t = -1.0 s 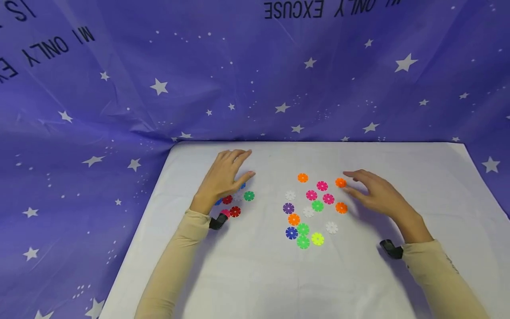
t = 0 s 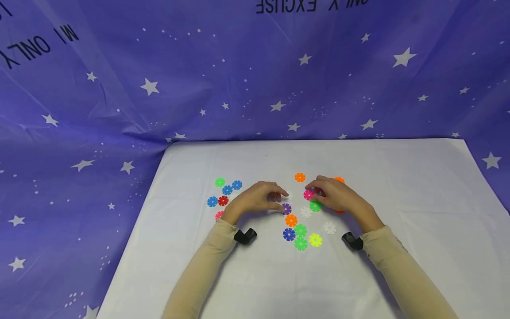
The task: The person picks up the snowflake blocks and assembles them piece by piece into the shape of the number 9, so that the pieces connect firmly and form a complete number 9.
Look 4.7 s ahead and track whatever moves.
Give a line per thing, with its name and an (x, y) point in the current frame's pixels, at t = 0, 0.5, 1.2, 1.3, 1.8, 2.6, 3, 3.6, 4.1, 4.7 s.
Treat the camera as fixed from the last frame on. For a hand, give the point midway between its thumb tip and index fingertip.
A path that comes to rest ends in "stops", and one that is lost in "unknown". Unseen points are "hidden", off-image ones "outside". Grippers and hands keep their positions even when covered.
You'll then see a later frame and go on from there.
purple snowflake block: (286, 209) (286, 209) (285, 209) (285, 208) (293, 192) (294, 182) (296, 181) (296, 180) (295, 178) (288, 173)
pink snowflake block: (308, 195) (308, 196) (304, 201) (306, 201) (309, 185) (307, 179) (307, 178) (305, 179) (304, 177) (296, 172)
left hand: (284, 205) (287, 211) (285, 211) (285, 210) (292, 195) (292, 183) (293, 181) (294, 181) (295, 178) (288, 175)
right hand: (308, 196) (310, 198) (304, 202) (305, 203) (308, 186) (307, 180) (307, 179) (303, 180) (301, 177) (312, 187)

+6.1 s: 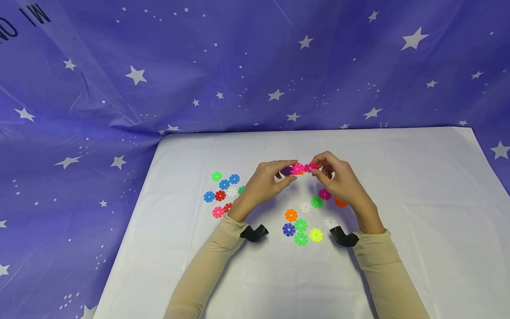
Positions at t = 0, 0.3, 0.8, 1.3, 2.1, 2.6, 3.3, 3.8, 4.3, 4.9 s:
pink snowflake block: (297, 168) (298, 169) (297, 170) (296, 169) (296, 170) (298, 171) (292, 167) (287, 167) (288, 169) (290, 171)
pink snowflake block: (311, 167) (311, 167) (309, 168) (310, 169) (309, 170) (308, 169) (302, 165) (299, 167) stops
pink snowflake block: (324, 194) (324, 194) (324, 194) (324, 194) (324, 194) (324, 194) (324, 194) (326, 194) (327, 196) (318, 170)
right hand: (312, 170) (309, 171) (307, 171) (309, 170) (310, 171) (307, 173) (314, 179) (322, 198) (327, 198) (319, 173)

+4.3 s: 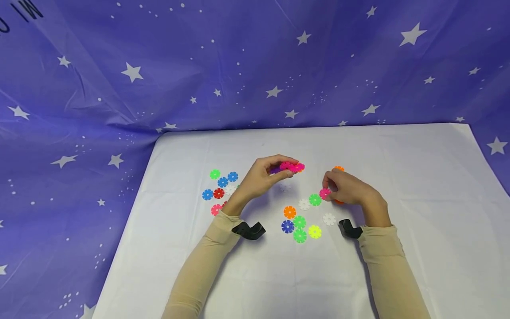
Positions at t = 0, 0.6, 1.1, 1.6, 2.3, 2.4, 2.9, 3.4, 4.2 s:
purple snowflake block: (276, 169) (277, 172) (278, 172) (279, 171) (279, 173) (279, 172) (283, 166) (285, 168) (281, 161)
pink snowflake block: (287, 167) (288, 168) (289, 168) (290, 170) (290, 171) (290, 169) (295, 163) (295, 166) (293, 157)
pink snowflake block: (298, 167) (300, 167) (300, 169) (301, 170) (301, 171) (302, 169) (305, 165) (304, 168) (310, 164)
pink snowflake block: (325, 193) (317, 167) (314, 168) (313, 167) (313, 167) (314, 166) (317, 166) (320, 168) (323, 165)
left hand: (295, 169) (296, 171) (297, 170) (299, 173) (299, 173) (300, 172) (296, 167) (296, 170) (291, 159)
right hand: (325, 195) (317, 170) (312, 170) (310, 171) (307, 172) (308, 170) (309, 168) (309, 174) (312, 169)

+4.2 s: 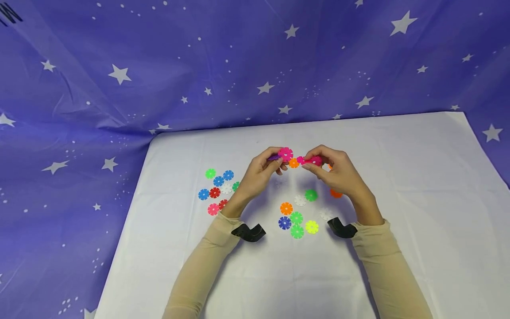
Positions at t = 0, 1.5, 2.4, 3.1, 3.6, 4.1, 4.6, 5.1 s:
purple snowflake block: (274, 158) (273, 164) (269, 167) (278, 180) (275, 185) (268, 182) (247, 177) (243, 179)
pink snowflake block: (285, 154) (282, 158) (279, 162) (277, 170) (272, 171) hidden hidden hidden
pink snowflake block: (303, 160) (293, 159) (290, 160) (283, 162) (278, 166) (270, 162) (251, 158) (249, 162)
pink snowflake block: (316, 161) (305, 158) (300, 158) (291, 153) (293, 158) (283, 155) (263, 150) (263, 154)
orange snowflake block: (333, 166) (333, 166) (333, 166) (334, 162) (310, 159) (272, 182) (272, 182) (280, 181)
left hand: (284, 156) (285, 159) (285, 162) (287, 163) (290, 164) (283, 154) (265, 150) (264, 155)
right hand: (305, 165) (314, 158) (333, 167) (332, 165) (311, 162) (305, 170) (272, 183) (281, 181)

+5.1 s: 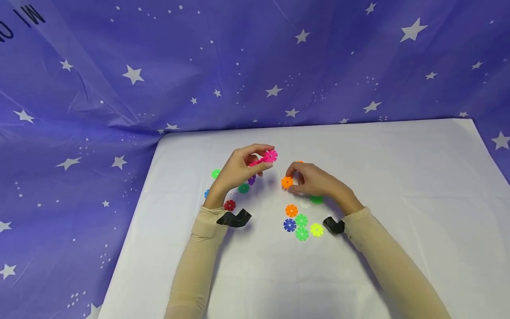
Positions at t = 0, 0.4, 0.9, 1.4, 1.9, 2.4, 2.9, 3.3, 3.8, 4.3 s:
purple snowflake block: (251, 180) (260, 185) (264, 190) (265, 189) (268, 189) (267, 190) (264, 191) (264, 191) (266, 191) (258, 181)
pink snowflake block: (257, 163) (269, 168) (271, 173) (272, 172) (275, 170) (275, 171) (274, 172) (274, 172) (276, 171) (263, 163)
pink snowflake block: (271, 156) (281, 163) (285, 167) (287, 167) (289, 166) (289, 169) (287, 171) (286, 172) (287, 168) (274, 158)
orange snowflake block: (287, 183) (301, 167) (300, 168) (300, 167) (301, 167) (300, 171) (297, 172) (297, 173) (298, 170) (284, 157)
left hand: (272, 157) (281, 165) (286, 169) (287, 168) (291, 168) (291, 170) (289, 173) (289, 173) (290, 170) (276, 160)
right hand: (287, 183) (301, 170) (301, 173) (301, 172) (299, 172) (300, 177) (298, 177) (297, 177) (296, 173) (285, 188)

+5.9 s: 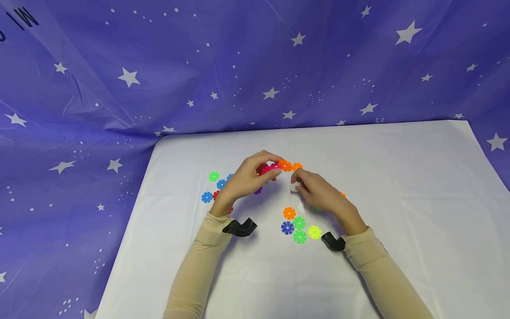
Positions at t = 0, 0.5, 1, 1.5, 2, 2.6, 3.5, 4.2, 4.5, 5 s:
purple snowflake block: (257, 191) (259, 193) (262, 195) (264, 196) (266, 198) hidden hidden (266, 210) (267, 212) (262, 207)
pink snowflake block: (266, 170) (266, 172) (267, 172) hidden hidden (263, 184) (262, 186) (264, 188) (265, 188) hidden
pink snowflake block: (275, 167) (275, 166) (275, 168) (274, 169) (275, 168) (266, 172) stops
orange snowflake block: (285, 166) (286, 167) (287, 167) (287, 169) (286, 167) (276, 169) (275, 172) stops
white snowflake block: (295, 187) (298, 171) (298, 170) (298, 171) (296, 167) (287, 169) stops
right hand: (294, 186) (297, 171) (296, 170) (297, 169) (301, 165) (304, 172) (297, 171) (302, 167) stops

